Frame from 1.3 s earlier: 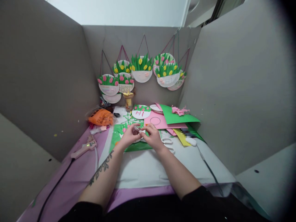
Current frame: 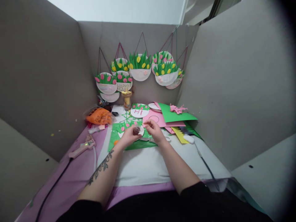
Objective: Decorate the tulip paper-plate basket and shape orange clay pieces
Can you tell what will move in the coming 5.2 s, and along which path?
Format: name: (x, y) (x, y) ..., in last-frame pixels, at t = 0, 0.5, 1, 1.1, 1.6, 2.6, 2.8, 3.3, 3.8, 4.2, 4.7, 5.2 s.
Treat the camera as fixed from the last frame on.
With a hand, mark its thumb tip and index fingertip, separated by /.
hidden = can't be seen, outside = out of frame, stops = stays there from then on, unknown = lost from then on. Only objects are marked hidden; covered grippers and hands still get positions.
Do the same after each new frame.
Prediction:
brown clay lump in clear wrap: (136, 131) (138, 133) (138, 133) (138, 134) (135, 129) (141, 130) (140, 129) (136, 126) (120, 116) stops
small brown clay piece: hidden hidden hidden hidden hidden hidden hidden hidden (147, 124) (149, 123) (142, 124) (115, 117)
left hand: (141, 136)/(139, 132) (142, 139)/(141, 134) (139, 137)/(139, 136) (139, 137)/(139, 135) (142, 133)/(137, 131) (138, 126)/(138, 128) (139, 127)/(140, 130) (135, 132)/(137, 134) (118, 115)/(118, 117) (119, 114)/(118, 115) (141, 123)/(145, 124) (114, 113)/(114, 115)
right hand: (144, 127)/(144, 126) (141, 132)/(142, 134) (141, 130)/(143, 133) (141, 131)/(142, 133) (142, 127)/(143, 128) (144, 127)/(144, 128) (144, 128)/(143, 129) (143, 132)/(141, 131) (148, 125)/(147, 122) (149, 122)/(150, 122) (144, 126)/(141, 122) (133, 133)/(130, 134)

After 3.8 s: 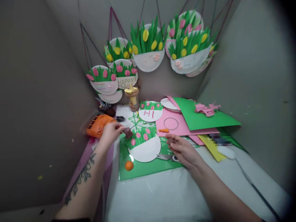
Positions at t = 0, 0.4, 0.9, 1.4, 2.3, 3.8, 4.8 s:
brown clay lump in clear wrap: (128, 133) (125, 132) (127, 139) (127, 139) hidden hidden hidden
small brown clay piece: (168, 141) (170, 138) (163, 148) (122, 139) (144, 129) stops
left hand: (125, 128)/(124, 131) (125, 124)/(125, 124) (163, 150)/(166, 145) (120, 134)/(120, 136) (145, 130)/(144, 135) (143, 127)/(145, 128) (145, 127)/(143, 129)
right hand: (169, 143)/(167, 136) (171, 136)/(170, 135) (167, 151)/(163, 146) (151, 163)/(148, 164) (146, 132)/(143, 130) (149, 127)/(150, 125) (149, 128)/(147, 130)

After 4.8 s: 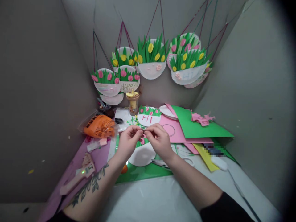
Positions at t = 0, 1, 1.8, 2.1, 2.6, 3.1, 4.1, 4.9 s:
small brown clay piece: (143, 132) (138, 126) (143, 131) (143, 129) (143, 129) (145, 130) (147, 129) (145, 131)
left hand: (143, 130)/(141, 131) (136, 125)/(137, 128) (141, 128)/(144, 128) (141, 128)/(142, 124) (139, 127)/(139, 127) (143, 129)/(144, 126) (144, 132)/(142, 127) (142, 128)/(144, 127)
right hand: (147, 131)/(145, 133) (151, 129)/(149, 127) (146, 132)/(145, 131) (146, 133)/(144, 131) (149, 130)/(148, 128) (148, 131)/(145, 129) (146, 132)/(145, 123) (148, 132)/(145, 127)

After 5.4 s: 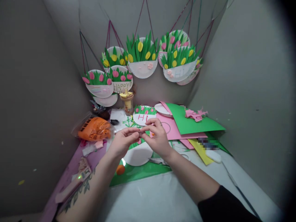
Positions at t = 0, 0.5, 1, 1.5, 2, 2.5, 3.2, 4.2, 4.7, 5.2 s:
small brown clay piece: (141, 131) (140, 130) (140, 129) (141, 131) (141, 128) (140, 131) (138, 131) (137, 129) (133, 129) (133, 129)
left hand: (139, 133)/(139, 130) (137, 131)/(139, 127) (136, 129)/(133, 127) (139, 133)/(138, 131) (135, 129)/(134, 125) (138, 132)/(137, 129) (136, 130)/(136, 125) (138, 131)/(142, 131) (131, 128)/(133, 128) (134, 130)/(133, 126)
right hand: (142, 132)/(141, 131) (141, 133)/(141, 129) (144, 129)/(145, 130) (141, 134)/(140, 129) (145, 130)/(146, 130) (139, 136)/(139, 129) (141, 134)/(137, 128) (141, 131)/(137, 127) (160, 116)/(144, 119) (168, 113)/(146, 114)

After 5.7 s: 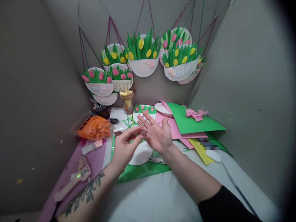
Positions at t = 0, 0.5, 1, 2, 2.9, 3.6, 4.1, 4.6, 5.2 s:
left hand: (144, 139)/(143, 129) (146, 142)/(150, 138) (137, 129)/(138, 126) (124, 125)/(135, 122) (116, 140)/(125, 122) (116, 139)/(131, 123) (119, 140)/(135, 122) (122, 183)/(130, 138) (137, 154)/(147, 136)
right hand: (168, 116)/(142, 113) (163, 120)/(141, 120) (158, 121)/(144, 116) (126, 163)/(125, 133) (118, 196)/(115, 156) (121, 193)/(132, 139) (117, 186)/(124, 138) (117, 205)/(118, 148) (135, 182)/(139, 145)

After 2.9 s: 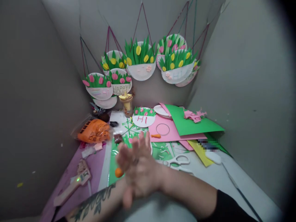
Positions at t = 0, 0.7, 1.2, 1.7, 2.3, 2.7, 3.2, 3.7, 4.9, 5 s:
left hand: (115, 142)/(124, 124) (115, 140)/(130, 124) (118, 141)/(134, 124) (119, 183)/(128, 139) (135, 156)/(145, 137) (135, 162)/(139, 140) (137, 152)/(147, 136) (133, 157)/(139, 139) (135, 154)/(142, 137) (132, 151)/(146, 137)
right hand: (116, 197)/(113, 156) (119, 193)/(130, 139) (115, 187)/(122, 139) (115, 205)/(116, 148) (133, 183)/(138, 146) (137, 176)/(140, 147) (137, 166)/(142, 142) (135, 178)/(139, 146) (134, 169)/(140, 142) (134, 172)/(141, 142)

